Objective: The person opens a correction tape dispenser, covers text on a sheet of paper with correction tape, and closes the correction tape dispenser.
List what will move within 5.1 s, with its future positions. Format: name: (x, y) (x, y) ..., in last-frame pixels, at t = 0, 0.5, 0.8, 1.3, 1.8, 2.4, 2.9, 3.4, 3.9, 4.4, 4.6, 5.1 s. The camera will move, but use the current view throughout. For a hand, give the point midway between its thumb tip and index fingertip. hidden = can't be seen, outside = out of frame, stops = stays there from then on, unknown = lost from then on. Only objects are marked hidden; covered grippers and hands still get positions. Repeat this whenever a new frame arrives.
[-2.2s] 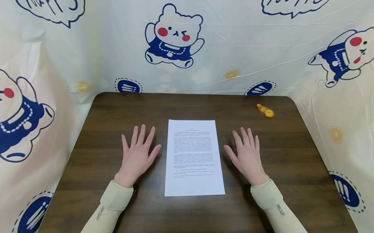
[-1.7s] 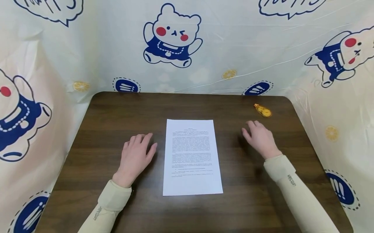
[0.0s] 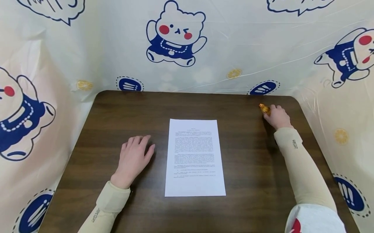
yellow correction tape dispenser: (266, 109) (264, 112) (260, 116) (247, 124) (230, 133) (212, 146) (206, 153) (204, 153) (205, 154) (200, 152) stops
left hand: (145, 143) (146, 143) (147, 144) (148, 144) (150, 144) (151, 145) (151, 145) (151, 147) (154, 150) (176, 155) (182, 155) (184, 156)
right hand: (263, 112) (260, 115) (256, 117) (242, 125) (225, 134) (208, 147) (202, 155) (202, 157) (204, 156) (199, 156) stops

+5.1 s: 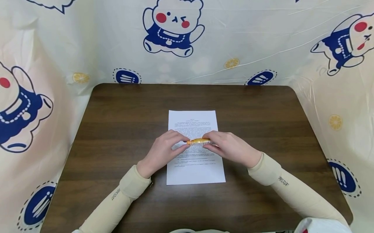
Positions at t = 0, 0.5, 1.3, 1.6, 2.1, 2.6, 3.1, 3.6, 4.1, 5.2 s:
yellow correction tape dispenser: (200, 142) (200, 142) (200, 144) (201, 144) (204, 142) (207, 137) (205, 132) (199, 120) (187, 118) (181, 120)
left hand: (184, 146) (185, 149) (186, 153) (175, 149) (166, 147) stops
right hand: (198, 146) (197, 147) (198, 147) (198, 149) (200, 146) (201, 140) (199, 136) (194, 124) (182, 121) (175, 122)

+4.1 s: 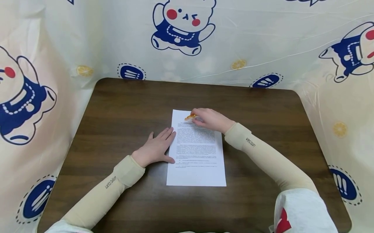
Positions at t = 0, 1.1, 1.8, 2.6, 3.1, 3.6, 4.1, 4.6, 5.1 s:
yellow correction tape dispenser: (192, 117) (185, 119) (184, 119) (184, 120) (186, 119) (188, 120) (191, 119) (194, 120) (197, 120)
right hand: (186, 120) (179, 121) (179, 122) (179, 122) (181, 122) (184, 122) (186, 122) (189, 123) (193, 123)

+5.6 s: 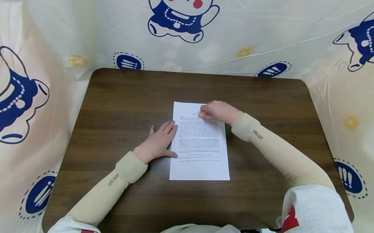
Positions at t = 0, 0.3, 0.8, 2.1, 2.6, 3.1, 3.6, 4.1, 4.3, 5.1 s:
yellow correction tape dispenser: (203, 113) (205, 113) (208, 113) (216, 114) (219, 114) (220, 113) (222, 114) stops
right hand: (198, 117) (200, 117) (203, 116) (210, 117) (213, 117) (214, 117) stops

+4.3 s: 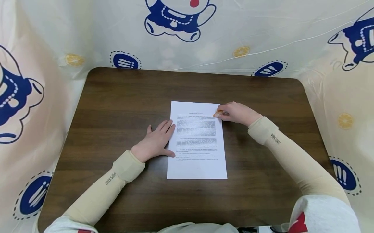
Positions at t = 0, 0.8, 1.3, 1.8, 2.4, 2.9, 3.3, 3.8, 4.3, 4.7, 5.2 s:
yellow correction tape dispenser: (220, 113) (221, 113) (213, 114) (201, 116) (186, 117) (183, 118) (183, 118) (185, 118) (189, 118) (191, 118) (196, 118)
right hand: (214, 116) (214, 116) (207, 117) (194, 119) (180, 120) (178, 121) (178, 121) (180, 120) (183, 121) (187, 121) (191, 122)

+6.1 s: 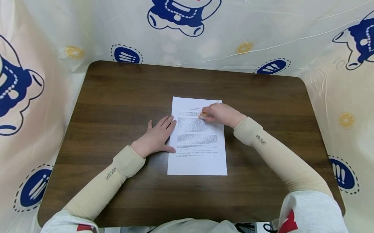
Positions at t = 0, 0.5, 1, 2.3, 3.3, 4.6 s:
yellow correction tape dispenser: (204, 115) (207, 115) (211, 115) (219, 116) (223, 117) (209, 115)
right hand: (198, 118) (200, 118) (204, 118) (212, 119) (217, 120) (203, 118)

